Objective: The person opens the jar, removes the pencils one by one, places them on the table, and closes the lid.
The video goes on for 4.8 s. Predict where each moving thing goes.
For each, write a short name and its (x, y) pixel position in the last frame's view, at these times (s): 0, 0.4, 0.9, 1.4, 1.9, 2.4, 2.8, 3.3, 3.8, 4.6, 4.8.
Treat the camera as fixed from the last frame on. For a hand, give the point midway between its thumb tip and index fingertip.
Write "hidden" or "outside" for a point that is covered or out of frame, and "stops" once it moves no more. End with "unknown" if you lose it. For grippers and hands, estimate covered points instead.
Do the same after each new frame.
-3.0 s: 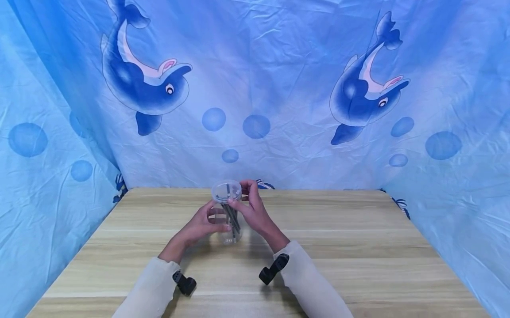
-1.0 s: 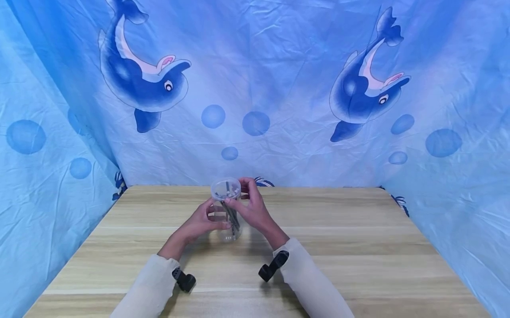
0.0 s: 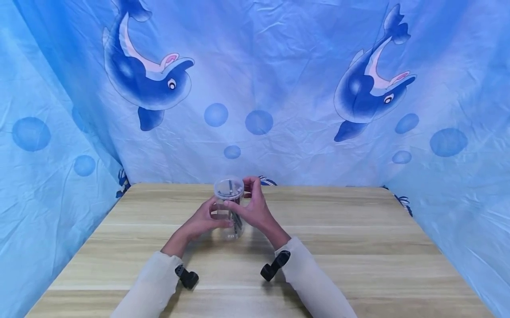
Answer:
round translucent plastic lid: (229, 187) (229, 187) (229, 187) (228, 187) (229, 186) (228, 185) (230, 182) (233, 181) (237, 184) (239, 199) (240, 204)
right hand: (229, 192) (226, 191) (226, 188) (227, 192) (226, 190) (227, 188) (229, 185) (231, 184) (235, 187) (238, 202) (238, 207)

